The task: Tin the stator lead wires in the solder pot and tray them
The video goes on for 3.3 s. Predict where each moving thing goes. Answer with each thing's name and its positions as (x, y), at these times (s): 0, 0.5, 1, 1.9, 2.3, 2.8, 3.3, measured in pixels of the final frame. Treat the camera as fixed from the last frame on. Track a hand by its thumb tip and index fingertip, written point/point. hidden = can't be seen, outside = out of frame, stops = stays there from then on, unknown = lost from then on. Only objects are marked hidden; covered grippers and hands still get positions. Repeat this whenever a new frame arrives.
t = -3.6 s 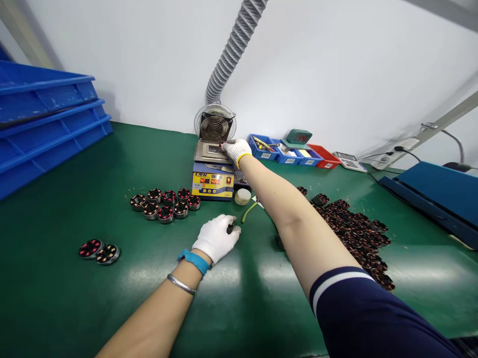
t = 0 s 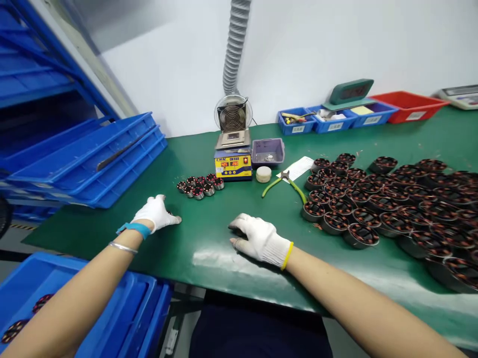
round stator with copper windings: (166, 218) (177, 219) (254, 207) (249, 208) (253, 206) (253, 202) (251, 202)
left hand: (158, 218)/(141, 198) (167, 222)/(159, 219) (227, 188)/(231, 193) (230, 208)/(222, 187) (227, 209)/(227, 211) (237, 218)/(238, 207) (233, 206)/(226, 211)
right hand: (210, 240)/(207, 226) (210, 239)/(207, 223) (227, 207)/(229, 191) (232, 208)/(227, 194) (234, 205)/(230, 194) (234, 196)/(233, 190) (233, 198)/(232, 189)

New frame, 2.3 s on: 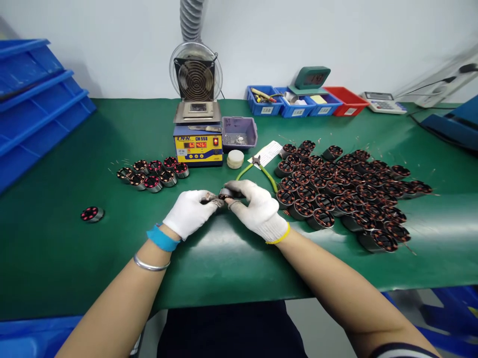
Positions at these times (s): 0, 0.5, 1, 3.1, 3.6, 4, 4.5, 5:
round stator with copper windings: (226, 196) (228, 192) (226, 192) (208, 81) (205, 78) (203, 74) (190, 151) (202, 159)
left hand: (200, 202)/(199, 203) (213, 214)/(211, 199) (208, 201)/(199, 205) (211, 195)/(209, 198) (211, 195)/(209, 198) (210, 192)/(209, 191) (174, 163)/(170, 158) (177, 168)/(178, 164)
right hand: (208, 197)/(203, 184) (209, 187)/(206, 178) (208, 190)/(205, 178) (182, 96)/(182, 90) (180, 104)/(180, 96) (171, 89)/(176, 83) (160, 149)/(160, 132) (163, 157)/(180, 159)

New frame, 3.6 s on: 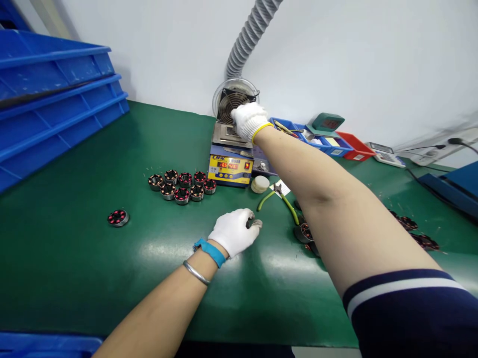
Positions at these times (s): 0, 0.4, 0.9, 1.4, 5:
round stator with copper windings: (242, 111) (241, 108) (221, 174) (234, 185) (242, 126)
left hand: (236, 221)/(231, 222) (236, 218)/(232, 215) (210, 184)/(202, 178) (213, 190)/(209, 184) (227, 205)/(223, 197)
right hand: (213, 127)/(214, 120) (212, 115)/(216, 110) (198, 168)/(198, 152) (202, 178)/(216, 182) (217, 123)/(218, 127)

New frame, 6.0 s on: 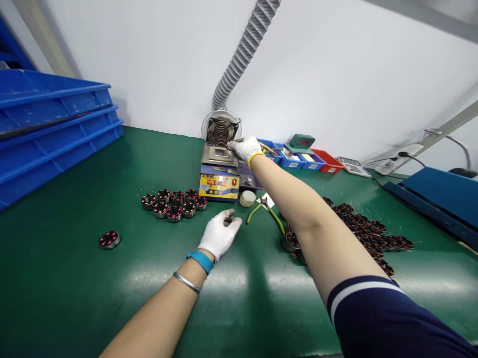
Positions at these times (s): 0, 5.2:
round stator with red windings: (110, 240) (232, 234)
left hand: (217, 218)/(213, 211) (221, 249)/(205, 254)

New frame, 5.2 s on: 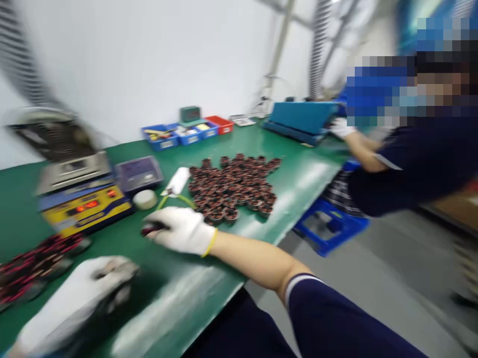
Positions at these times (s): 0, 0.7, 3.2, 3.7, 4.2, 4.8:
round stator with red windings: (152, 229) (151, 223) hidden hidden (64, 137) (105, 188)
left hand: (115, 262)/(106, 279) (113, 249)/(120, 248) (135, 228)/(136, 237) (135, 228)/(136, 237) (120, 222)/(109, 213) (119, 220)/(74, 220)
right hand: (120, 237)/(118, 229) (124, 231)/(124, 220) (52, 154)/(46, 147) (53, 159)/(50, 146) (34, 155)/(32, 148) (75, 203)/(68, 199)

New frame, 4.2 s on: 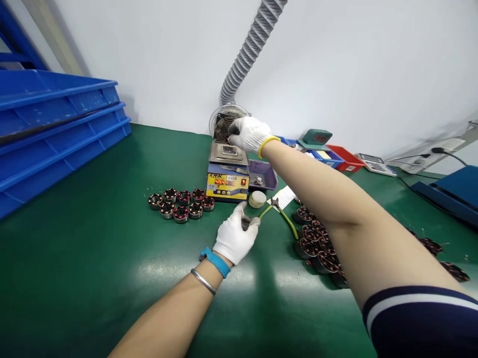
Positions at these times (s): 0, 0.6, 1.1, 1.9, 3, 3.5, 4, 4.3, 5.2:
round stator with red windings: (231, 132) (237, 184) (238, 139) (233, 142) hidden hidden hidden hidden hidden
round stator with red windings: (181, 214) (181, 214) (181, 214) (181, 214) (181, 214) (181, 214) (181, 214) (206, 220) (264, 235)
left hand: (233, 218)/(224, 203) (233, 216)/(201, 194) (234, 222)/(212, 194) (234, 222)/(214, 198) unknown
right hand: (209, 138)/(208, 133) (215, 184)/(209, 178) (216, 137)/(213, 138) (212, 139)/(214, 137) unknown

